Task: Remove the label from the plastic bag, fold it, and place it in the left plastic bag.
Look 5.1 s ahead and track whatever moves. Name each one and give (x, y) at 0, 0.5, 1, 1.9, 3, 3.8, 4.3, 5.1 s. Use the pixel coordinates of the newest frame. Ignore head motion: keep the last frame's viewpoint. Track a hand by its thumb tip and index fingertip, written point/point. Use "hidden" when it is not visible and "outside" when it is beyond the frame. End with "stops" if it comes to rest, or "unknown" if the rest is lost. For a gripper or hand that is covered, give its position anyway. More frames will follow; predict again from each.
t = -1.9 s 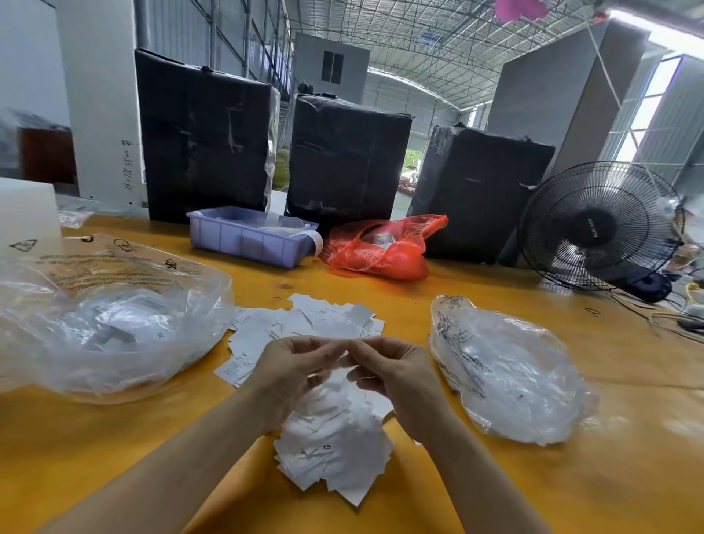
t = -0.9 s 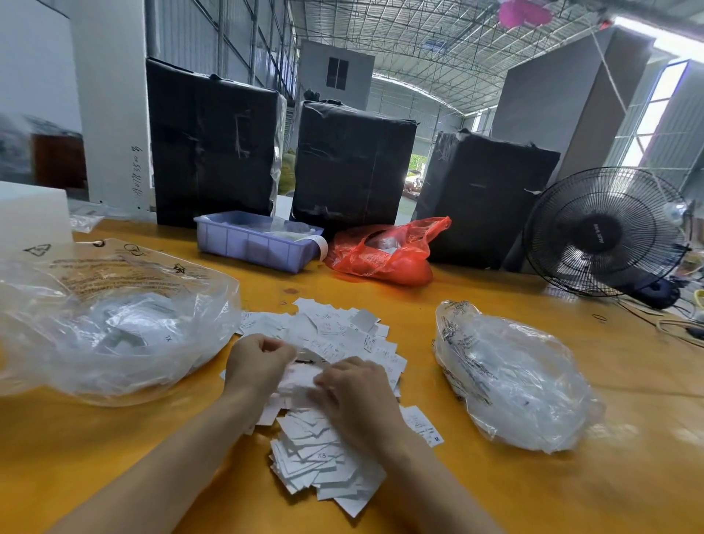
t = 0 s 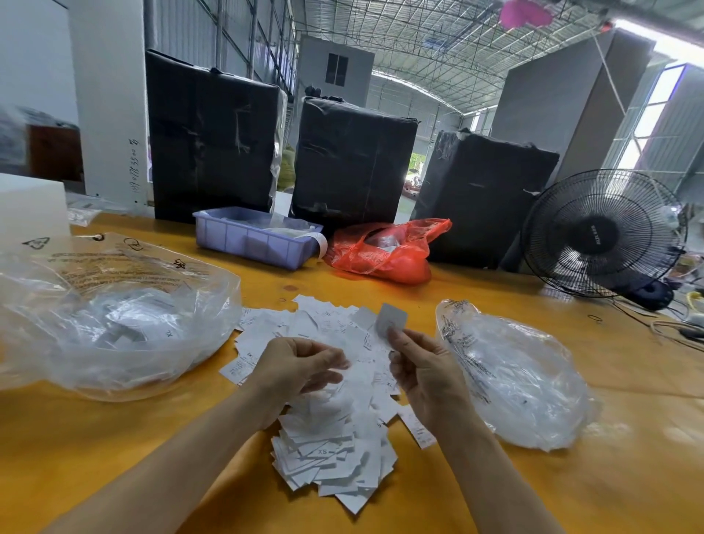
white printed label: (391, 320) (374, 329) (369, 338) (343, 369) (351, 366) hidden hidden hidden
left hand: (341, 350)/(344, 356) (355, 353)/(360, 360) (348, 348)/(353, 353) (344, 345)/(350, 364) (352, 344)/(355, 366) unknown
right hand: (386, 334)/(385, 331) (361, 343)/(368, 346) (357, 350)/(363, 351) (352, 353)/(350, 341) (366, 350)/(365, 349) (488, 369)/(506, 378) (520, 353)/(508, 358) (355, 359)/(358, 367)

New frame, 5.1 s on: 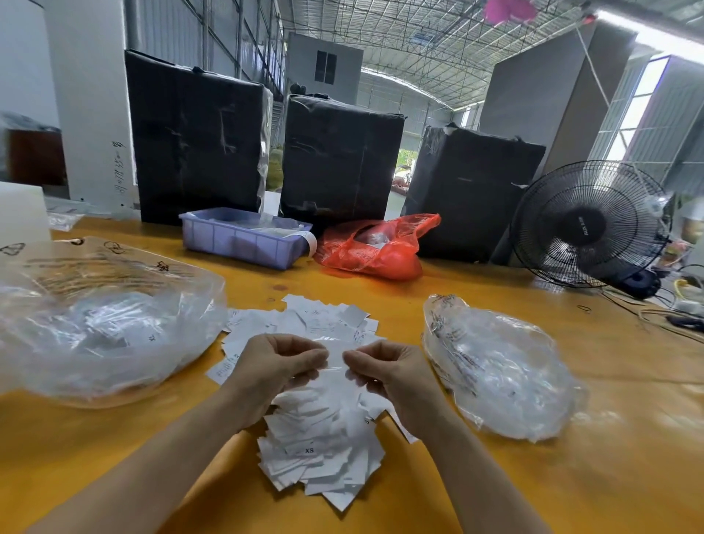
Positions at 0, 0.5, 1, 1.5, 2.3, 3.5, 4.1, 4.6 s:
white printed label: (405, 429) (405, 429) (405, 429) (413, 428) hidden (365, 334) (360, 334) (353, 340)
small clear plastic sleeve: (334, 358) (319, 347) (309, 361) (310, 361) (330, 388) (334, 383) (333, 380) (335, 376)
left hand: (327, 359)/(325, 356) (300, 333)/(299, 334) (306, 345)/(292, 334) (316, 345)/(301, 336) (348, 375)/(329, 335) (345, 367)/(336, 355) stops
right hand: (340, 356)/(344, 364) (374, 351)/(386, 336) (494, 349)/(509, 329) (377, 414)/(409, 401) (329, 368)/(331, 372) (366, 321)/(376, 326) (362, 322)/(373, 327) (356, 327)/(368, 334)

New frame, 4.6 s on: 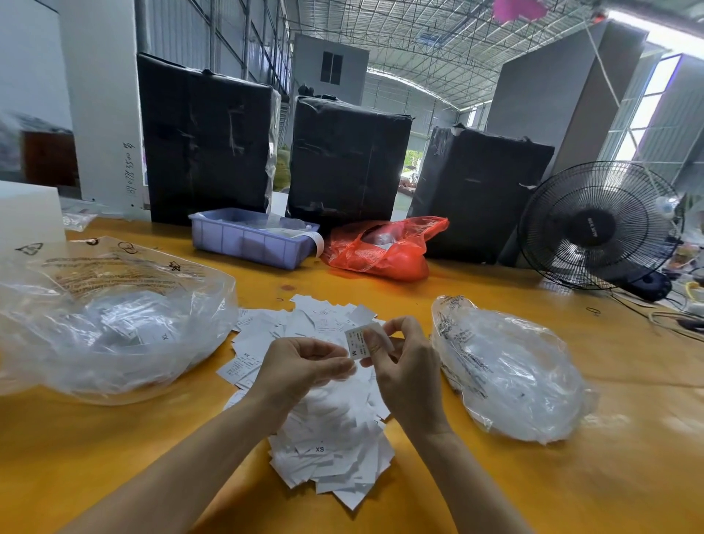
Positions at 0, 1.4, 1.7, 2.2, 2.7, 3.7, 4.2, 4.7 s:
white printed label: (365, 340) (360, 365) (342, 379) (334, 373) (329, 354) (350, 359) (148, 268) hidden
small clear plastic sleeve: (344, 377) (344, 379) (340, 381) (334, 374) (329, 355) (350, 358) (148, 268) hidden
left hand: (354, 364)/(346, 355) (344, 363)/(346, 359) (349, 360)/(351, 358) (343, 345)/(342, 356) (332, 326)/(337, 334) (348, 343)/(344, 364) (136, 267)/(129, 269) (133, 286)/(107, 251)
right hand: (365, 328)/(378, 334) (355, 352)/(353, 357) (345, 352)/(333, 368) (344, 371)/(355, 359) (326, 364)/(341, 337) (367, 342)/(361, 353) (498, 365)/(506, 367) (513, 347)/(501, 366)

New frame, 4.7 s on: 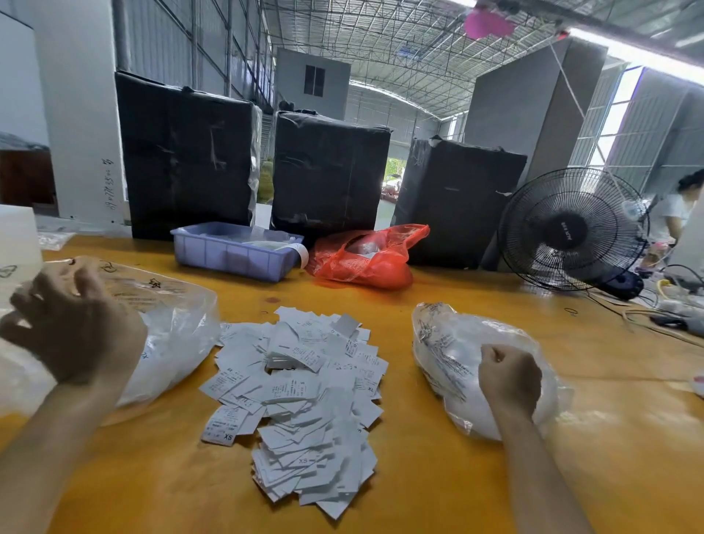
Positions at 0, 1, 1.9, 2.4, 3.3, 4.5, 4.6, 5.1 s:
white printed label: (290, 385) (290, 385) (306, 378) (342, 387) (355, 399) (346, 363) (349, 357) (366, 338)
small clear plastic sleeve: hidden (274, 352) (282, 365) (303, 378) (311, 382) (323, 385) (332, 385) (320, 390)
left hand: (111, 305)/(85, 271) (276, 327)/(272, 331) (282, 345)/(279, 344) (303, 360)/(303, 359) (312, 363)/(312, 365) (328, 377)/(313, 334) (345, 384)/(327, 344) (328, 369)/(324, 375)
right hand: (491, 350)/(480, 369) (289, 401)/(294, 363) (313, 376)/(311, 379) (347, 381)/(345, 375) (350, 383)/(351, 367) (340, 348)/(336, 357) (338, 356)/(337, 367) (360, 338)/(376, 313)

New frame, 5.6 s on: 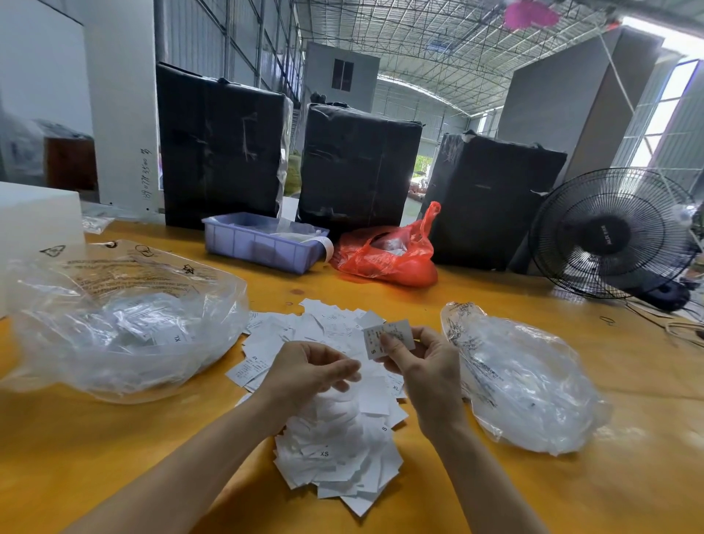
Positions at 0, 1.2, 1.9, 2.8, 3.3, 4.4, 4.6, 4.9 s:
white printed label: (387, 338) (371, 352) (377, 341) (375, 342) (368, 353) (373, 347) stops
left hand: (360, 362)/(356, 368) (347, 354)/(345, 354) (354, 363)/(346, 352) (352, 357)/(340, 348) (349, 356)/(340, 347) (352, 358)/(344, 351) stops
right hand: (382, 334)/(386, 331) (365, 350)/(368, 348) (371, 338)/(377, 337) (375, 343)/(383, 348) (366, 352)/(377, 359) (373, 347)/(384, 356) stops

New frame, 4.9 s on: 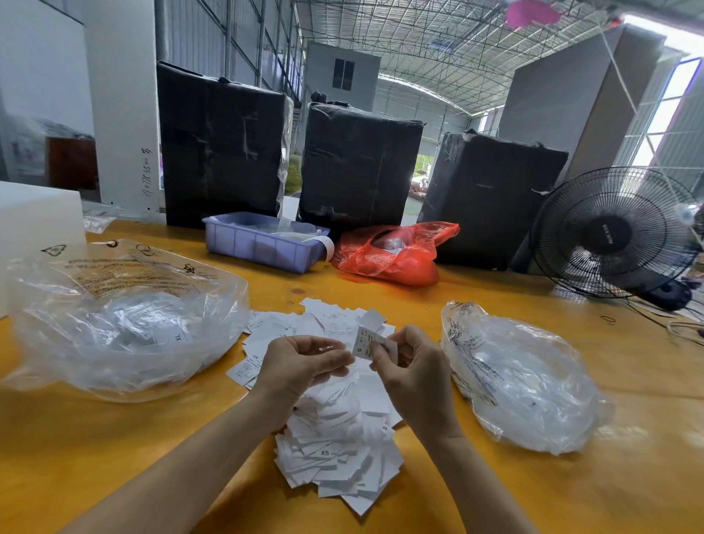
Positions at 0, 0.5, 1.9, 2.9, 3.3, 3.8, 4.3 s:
white printed label: (373, 346) (373, 346) (359, 363) (370, 346) (357, 370) (347, 372) (281, 295)
small clear plastic sleeve: (347, 372) (345, 371) (357, 365) (369, 341) (357, 368) (347, 370) (281, 293)
left hand: (353, 357)/(346, 350) (348, 354)/(342, 348) (349, 345)/(346, 358) (365, 385)/(352, 353) (357, 348)/(359, 361) (348, 341)/(355, 354) (272, 280)/(271, 286)
right hand: (376, 342)/(386, 354) (375, 345)/(387, 357) (360, 356)/(360, 330) (386, 336)/(386, 331) (362, 355)/(363, 339) (363, 354)/(359, 348) (408, 350)/(399, 344)

